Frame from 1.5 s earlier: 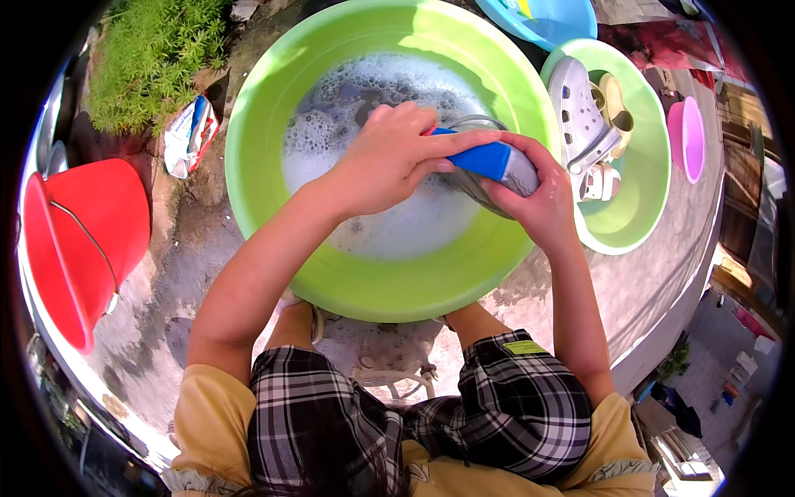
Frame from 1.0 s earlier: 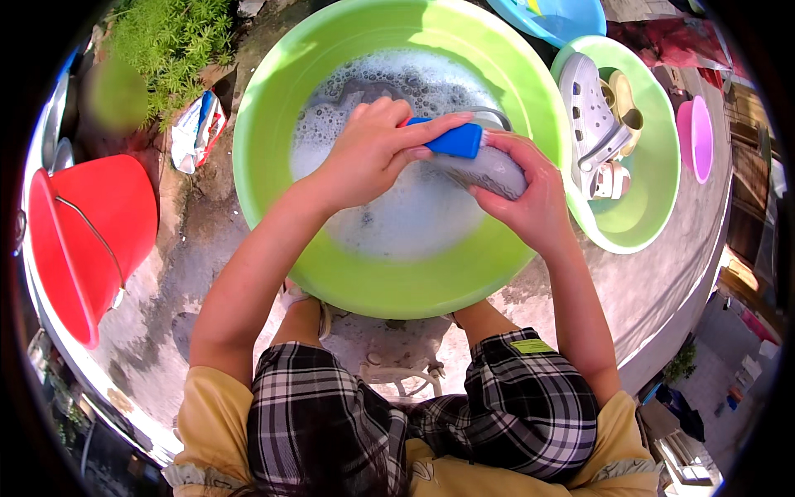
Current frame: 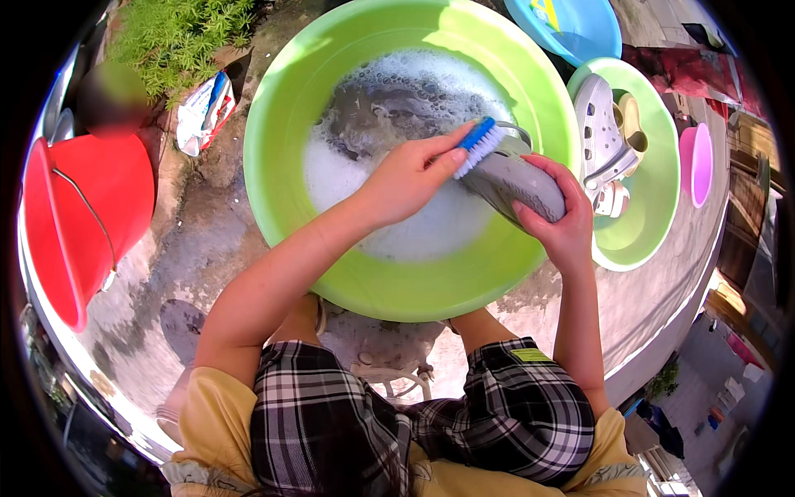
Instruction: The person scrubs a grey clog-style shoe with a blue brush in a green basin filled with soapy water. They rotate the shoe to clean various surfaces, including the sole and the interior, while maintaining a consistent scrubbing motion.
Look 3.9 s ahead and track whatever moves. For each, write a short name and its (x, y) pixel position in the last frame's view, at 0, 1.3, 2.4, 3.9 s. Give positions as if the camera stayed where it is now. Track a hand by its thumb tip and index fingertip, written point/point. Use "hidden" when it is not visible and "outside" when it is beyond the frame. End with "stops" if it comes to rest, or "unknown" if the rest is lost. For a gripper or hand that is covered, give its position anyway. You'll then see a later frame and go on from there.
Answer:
grey clog shoe: (509, 181) (519, 182) (521, 175) (506, 165)
blue scrub brush: (472, 147) (498, 143) (506, 136) (482, 133)
left hand: (455, 163)/(467, 141) (483, 173)/(506, 137) (490, 165)/(503, 126) (465, 165)/(474, 117)
right hand: (522, 209)/(534, 167) (521, 195)/(540, 151) (515, 185)/(533, 138) (492, 165)/(524, 138)

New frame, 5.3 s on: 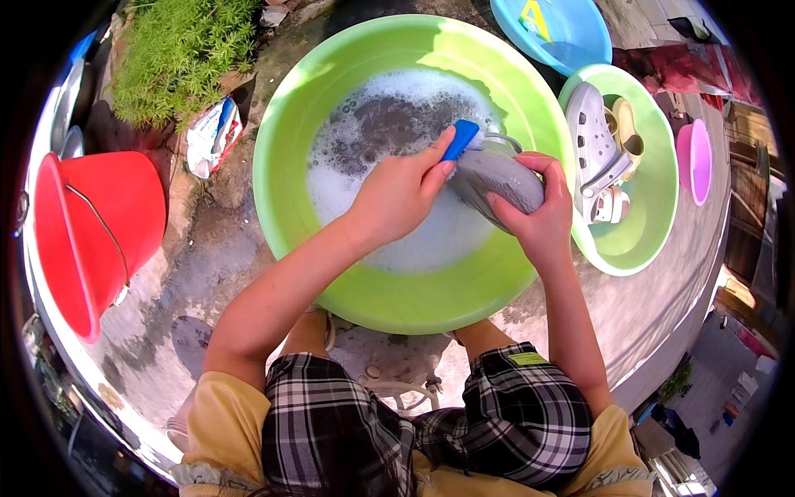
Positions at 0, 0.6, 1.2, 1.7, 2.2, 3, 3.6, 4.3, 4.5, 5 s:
grey clog shoe: (494, 183) (445, 243) (412, 211) (445, 181) (481, 189) (478, 144) (461, 144) (478, 159) (481, 153) (457, 143)
blue scrub brush: (456, 144) (455, 161) (349, 125) (387, 121) (369, 99) (506, 141) (499, 138) (482, 97) (483, 114) (494, 146)
left hand: (448, 168)/(452, 135) (454, 174)/(451, 157) (357, 142)/(346, 122) (398, 123)/(398, 148) (377, 121)/(358, 104) (495, 172)/(507, 122) (492, 181)/(503, 136) (477, 135)/(483, 88) (473, 149)/(482, 102) (481, 194)/(497, 146)
right hand: (493, 193)/(524, 160) (465, 203)/(478, 162) (404, 208)/(418, 180) (458, 189)/(472, 159) (500, 204)/(525, 160) (484, 154)/(518, 119) (473, 159)/(506, 117) (456, 151)/(486, 112) (462, 155)/(495, 112) (468, 159)/(499, 116)

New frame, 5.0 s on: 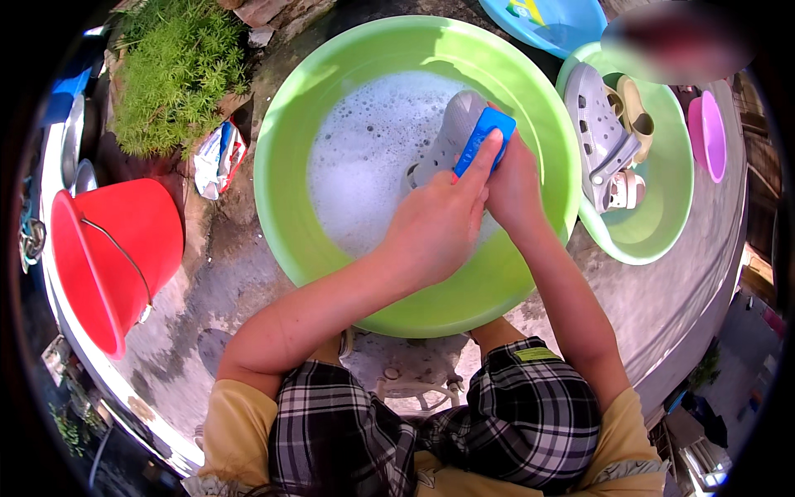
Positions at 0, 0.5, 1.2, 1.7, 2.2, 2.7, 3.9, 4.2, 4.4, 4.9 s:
grey clog shoe: (450, 143) (466, 151) (487, 200) (498, 188) (473, 159) (486, 145) (511, 174) (501, 215) (497, 215) (511, 217)
blue scrub brush: (483, 143) (469, 127) (449, 166) (384, 130) (504, 150) (461, 115) (490, 143) (458, 181) (356, 102) (502, 185)
left hand: (475, 194)/(486, 143) (475, 176)/(476, 118) (441, 193)/(442, 165) (383, 144)/(374, 135) (497, 183)/(499, 120) (471, 151)/(459, 99) (484, 172)/(480, 118) (449, 198)/(461, 167) (365, 133)/(361, 100) (487, 209)/(496, 172)
right hand: (463, 158)/(490, 110) (459, 155)/(482, 108) (508, 218)/(518, 164) (518, 193)/(547, 155) (488, 166)/(517, 128) (469, 152)/(498, 99) (505, 192)/(519, 138) (526, 233)/(542, 186) (522, 244)/(541, 191) (522, 236)/(548, 191)

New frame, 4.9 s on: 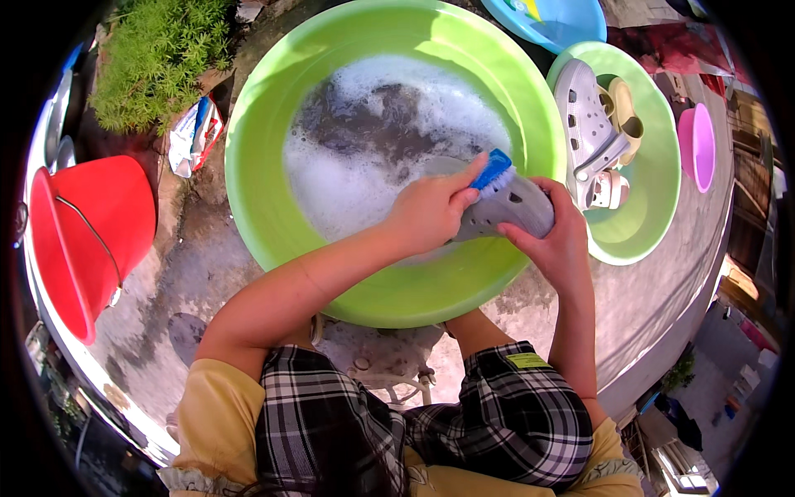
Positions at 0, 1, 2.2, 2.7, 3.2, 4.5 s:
grey clog shoe: (494, 207) (483, 204) (486, 193) (490, 189) (496, 191) (481, 151)
blue scrub brush: (487, 174) (396, 149) (353, 119) (515, 178) (339, 105) (491, 119)
left hand: (469, 198)/(482, 161) (394, 153)/(386, 132) (361, 135)/(353, 116) (495, 200)/(501, 154) (352, 120)/(345, 92) (500, 157)/(473, 100)
right hand: (505, 228)/(535, 183) (501, 231)/(532, 188) (559, 167)/(545, 162) (568, 164)/(548, 159) (557, 161)/(551, 160) (536, 107)/(538, 114)

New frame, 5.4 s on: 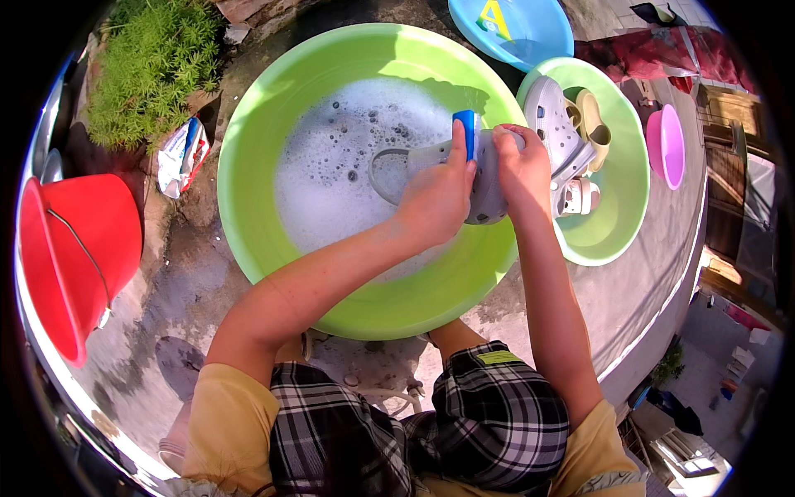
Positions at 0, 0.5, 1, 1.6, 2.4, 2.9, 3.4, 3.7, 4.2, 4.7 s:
grey clog shoe: (447, 168) (456, 179) (453, 173) (455, 179) (442, 169) (453, 183) (457, 181) (456, 180) (437, 169) (451, 163)
blue scrub brush: (463, 138) (477, 210) (478, 167) (487, 193) (476, 141) (488, 193) (502, 205) (506, 188) (485, 129) (501, 155)
left hand: (473, 172)/(449, 127) (480, 227)/(464, 178) (483, 202)/(463, 154) (491, 221)/(470, 171) (487, 191)/(462, 142) (488, 213)/(468, 166) (506, 231)/(487, 181) (507, 210)/(485, 160) (501, 185)/(476, 135) (501, 207)/(491, 150)
right hand: (501, 130)/(504, 131) (511, 131)/(511, 133) (521, 132)/(514, 134) (520, 130)/(516, 133) (513, 133)/(508, 138) (519, 134)/(513, 138) (526, 134)/(513, 137) (524, 134)/(508, 137) (523, 133)/(506, 133) (523, 128)/(503, 124)

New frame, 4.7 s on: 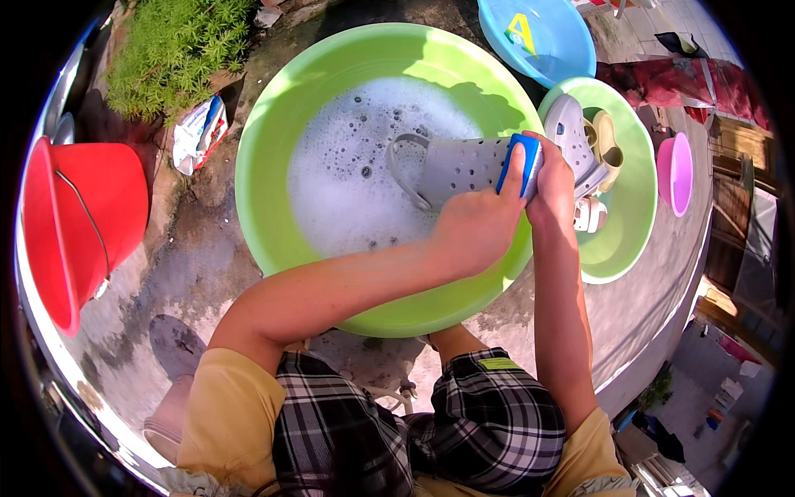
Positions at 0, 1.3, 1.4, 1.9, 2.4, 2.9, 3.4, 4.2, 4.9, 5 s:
grey clog shoe: (467, 170) (467, 161) (468, 165) (468, 161) (465, 180) (452, 184) (475, 226) (464, 228) (475, 231) (469, 225)
blue scrub brush: (518, 166) (509, 186) (474, 208) (470, 196) (504, 120) (496, 153) (452, 185) (481, 215) (436, 182) (395, 138)
left hand: (513, 218)/(509, 161) (474, 227)/(491, 186) (461, 230)/(482, 194) (453, 234)/(468, 191) (506, 165)/(499, 115) (485, 183)/(479, 140) (452, 218)/(474, 184) (452, 230)/(463, 194) (432, 202)/(447, 173) (384, 161)/(397, 131)
right hand: (541, 143)/(522, 137) (540, 130)/(522, 128) (538, 132)/(521, 129) (541, 129)/(525, 126) (530, 122)/(506, 123) (511, 146)/(502, 141) (494, 244)/(508, 209) (492, 256)/(507, 217) (500, 251)/(514, 213) (502, 247)/(516, 211)

